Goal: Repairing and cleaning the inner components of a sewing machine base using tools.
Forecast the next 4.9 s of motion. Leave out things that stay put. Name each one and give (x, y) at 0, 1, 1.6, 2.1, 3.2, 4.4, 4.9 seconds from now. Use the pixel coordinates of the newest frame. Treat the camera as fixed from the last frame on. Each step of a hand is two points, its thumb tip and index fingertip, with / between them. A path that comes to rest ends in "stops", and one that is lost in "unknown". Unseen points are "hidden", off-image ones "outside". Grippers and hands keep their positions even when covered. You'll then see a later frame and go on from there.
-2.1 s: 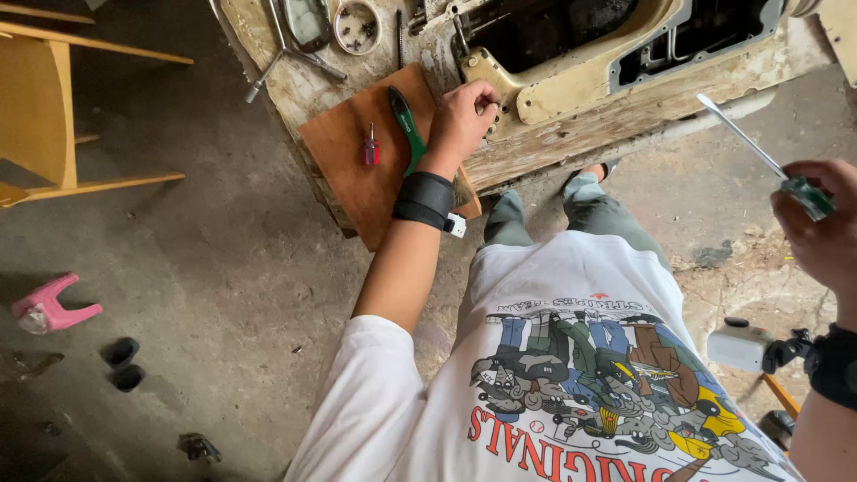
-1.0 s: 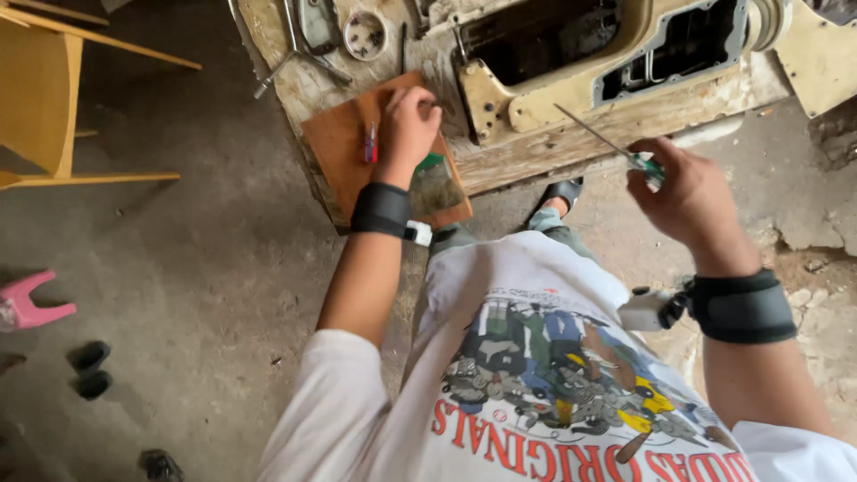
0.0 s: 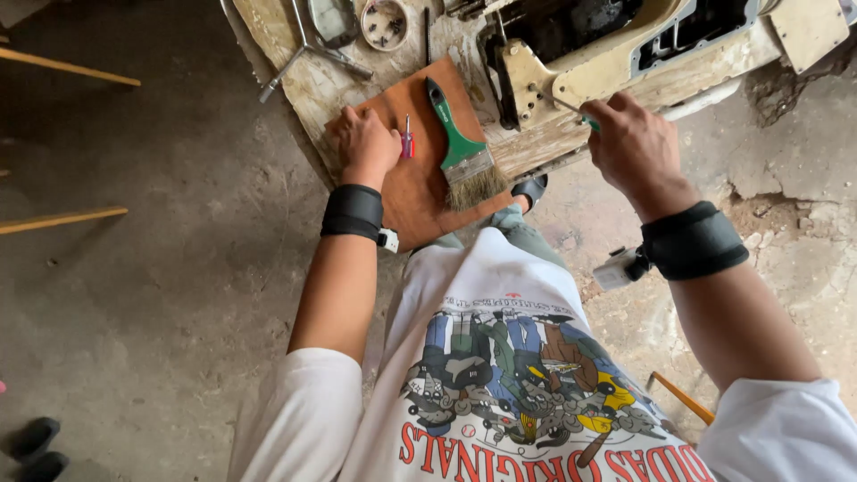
green-handled screwdriver: (573, 110) (575, 110) (564, 124) (568, 128) (565, 129) (565, 127) (566, 120)
left hand: (396, 133)/(370, 114) outside (522, 35)/(518, 31) (521, 88)/(521, 93) (513, 86)/(510, 86) stops
right hand: (594, 129)/(584, 113) (586, 132)/(583, 116) (578, 136)/(575, 120) (580, 144)/(579, 125) (576, 144)/(577, 130) (571, 132)/(575, 151) (572, 125)/(578, 139)

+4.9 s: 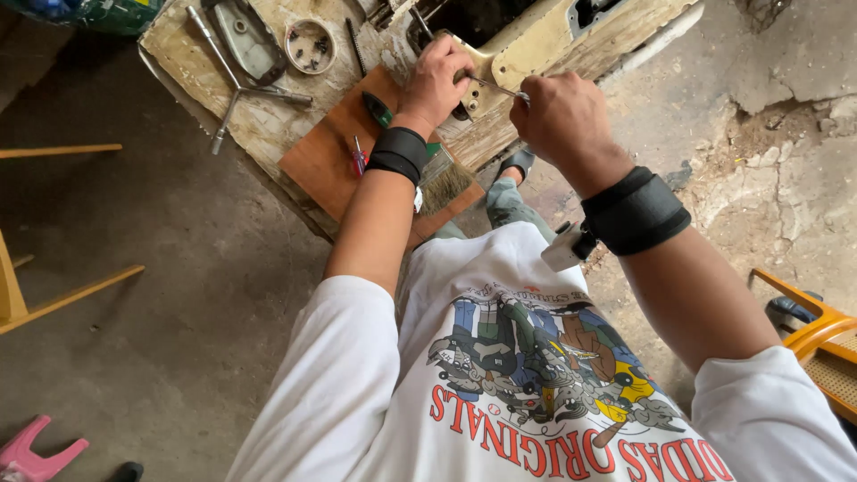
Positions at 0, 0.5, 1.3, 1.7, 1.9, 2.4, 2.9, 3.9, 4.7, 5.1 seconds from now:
green-handled screwdriver: (514, 94) (512, 90) (501, 87) stops
right hand: (521, 97)/(533, 108) (522, 94)/(531, 104) (510, 89)/(523, 90) (508, 102)/(526, 87) (515, 91)/(529, 91) (505, 98)/(524, 88) (520, 89)/(529, 87) (517, 97)/(521, 88) (511, 94)/(527, 95) (512, 94)/(525, 94)

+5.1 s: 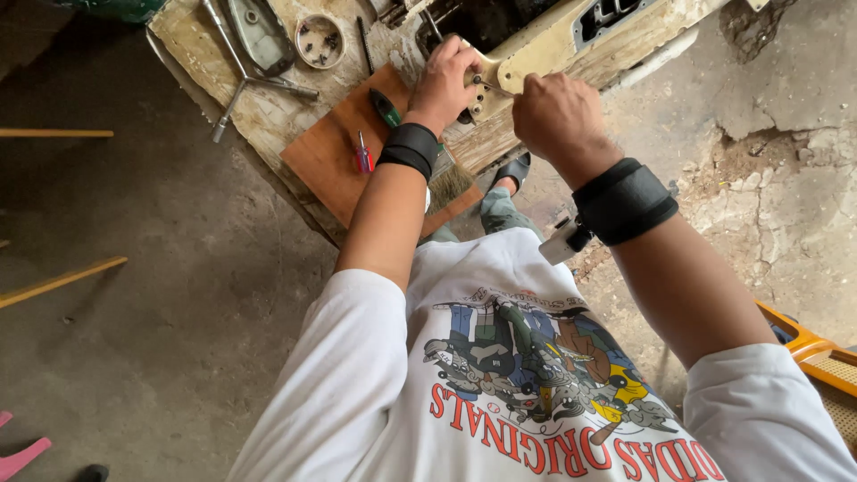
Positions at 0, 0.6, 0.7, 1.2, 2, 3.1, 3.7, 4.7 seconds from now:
green-handled screwdriver: (509, 95) (513, 94) (511, 95) (509, 95) (508, 91) (504, 91) (504, 89) (501, 80)
left hand: (471, 83)/(473, 69) (472, 82)/(473, 69) (472, 84)/(473, 69) (469, 83)/(471, 69) (470, 82)/(472, 70) (474, 81)/(474, 68) (476, 79)/(474, 68) (461, 93)/(455, 74)
right hand: (523, 100)/(535, 101) (530, 98)/(539, 107) (523, 96)/(539, 114) (523, 101)/(531, 105) (525, 98)/(539, 106) (515, 95)/(521, 94) (514, 88)/(523, 96) (513, 82)/(522, 83)

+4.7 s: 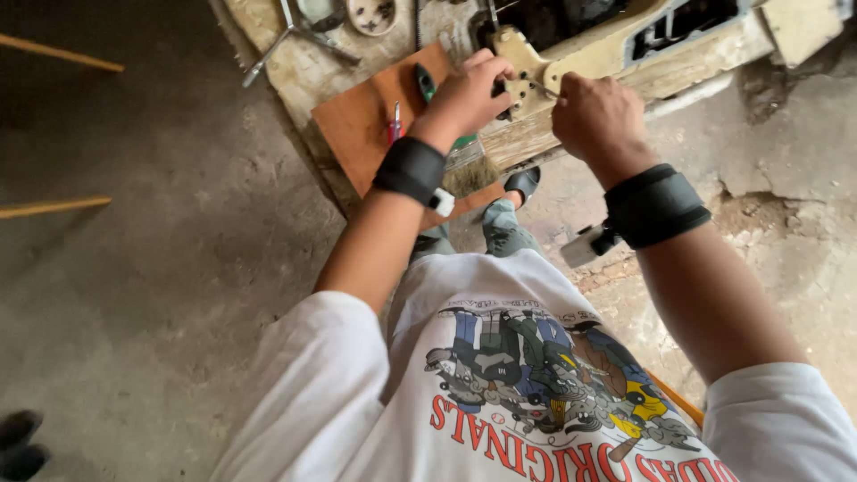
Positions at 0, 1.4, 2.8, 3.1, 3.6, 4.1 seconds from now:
green-handled screwdriver: (550, 92) (633, 152) (669, 320) (691, 311) stops
left hand: (508, 95)/(507, 75) (342, 219)/(332, 206) (438, 187)/(411, 150) (428, 197)/(423, 158) (431, 226)/(428, 189) (433, 226)/(422, 191)
right hand: (563, 97)/(569, 101) (641, 170)/(650, 154) (674, 335)/(668, 329) (694, 319)/(688, 321) stops

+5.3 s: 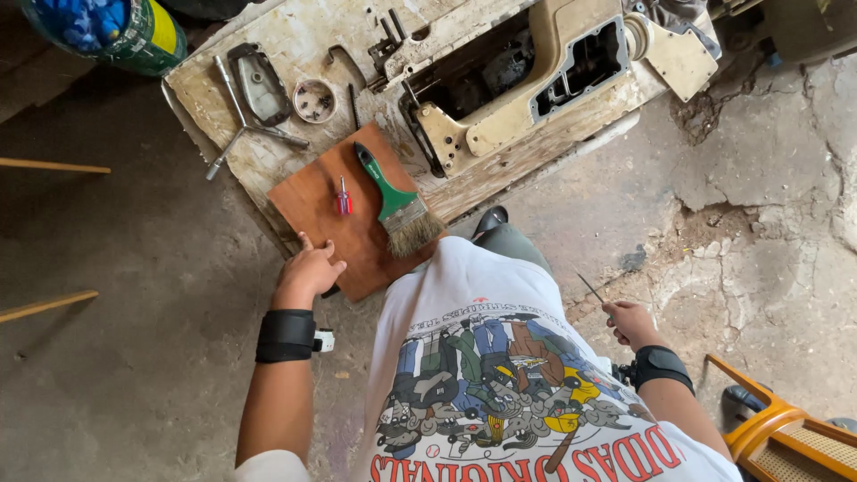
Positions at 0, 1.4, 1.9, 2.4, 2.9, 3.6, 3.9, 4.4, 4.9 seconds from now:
green-handled screwdriver: (603, 301) (366, 179) (355, 194) (258, 201) stops
black gasket sheet: hidden hidden hidden hidden hidden (649, 41) (644, 39) (665, 31) (668, 19)
beige metal cover plate: (680, 60) (680, 60) (680, 60) (680, 60) (680, 60) (639, 24) (639, 23) (662, 27) (618, 46)
left hand: (343, 263)/(330, 240) (325, 381)/(318, 373) (353, 406)/(352, 399) (268, 358)/(269, 354) (229, 309)/(232, 308) (290, 327)/(285, 332) (347, 373)/(340, 381) (371, 309)/(358, 312) (375, 335)/(368, 335)
right hand: (604, 306)/(603, 309) (366, 195)/(377, 186) (348, 203)/(370, 203) (455, 163)/(464, 163) (549, 233)/(552, 238) (624, 82)/(664, 34) (631, 75)/(657, 46) (674, 51)/(673, 51) (719, 11)/(719, 7)

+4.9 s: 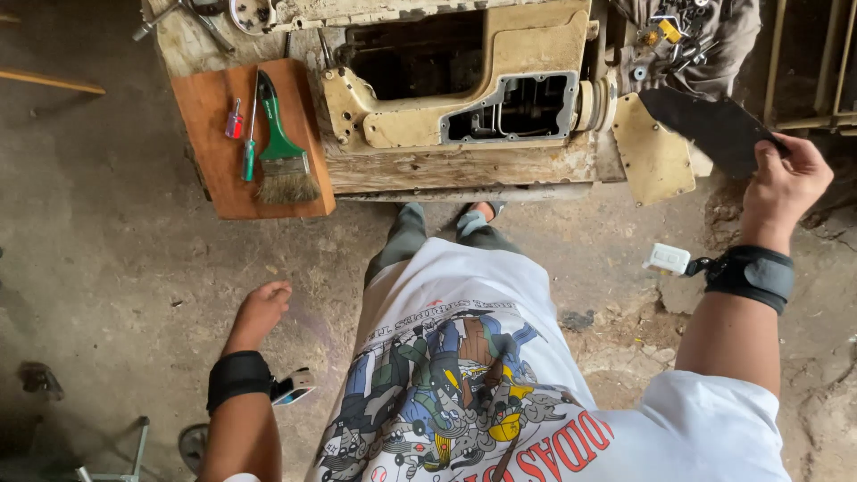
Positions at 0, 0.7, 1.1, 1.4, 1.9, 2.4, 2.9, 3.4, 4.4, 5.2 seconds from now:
black gasket sheet: (710, 127) (682, 179) (654, 172) (634, 172) (636, 164) (593, 172) (498, 110) (494, 104) (498, 141) (500, 130)
left hand: (288, 288)/(288, 284) (287, 301)/(289, 297) (282, 305)/(284, 298) (289, 314)/(290, 306) (283, 316)/(286, 309) (276, 258)/(275, 249) (420, 130)/(404, 99) (426, 135)/(402, 94) (422, 145)/(427, 148) (425, 133)/(427, 126)
right hand: (764, 144)/(765, 140) (738, 188)/(742, 185) (690, 191)/(723, 177) (666, 186)/(683, 171) (678, 177)/(696, 168) (644, 170)/(658, 160) (550, 101)/(560, 88) (549, 95)/(567, 82) (566, 144)/(554, 136) (542, 132)/(555, 128)

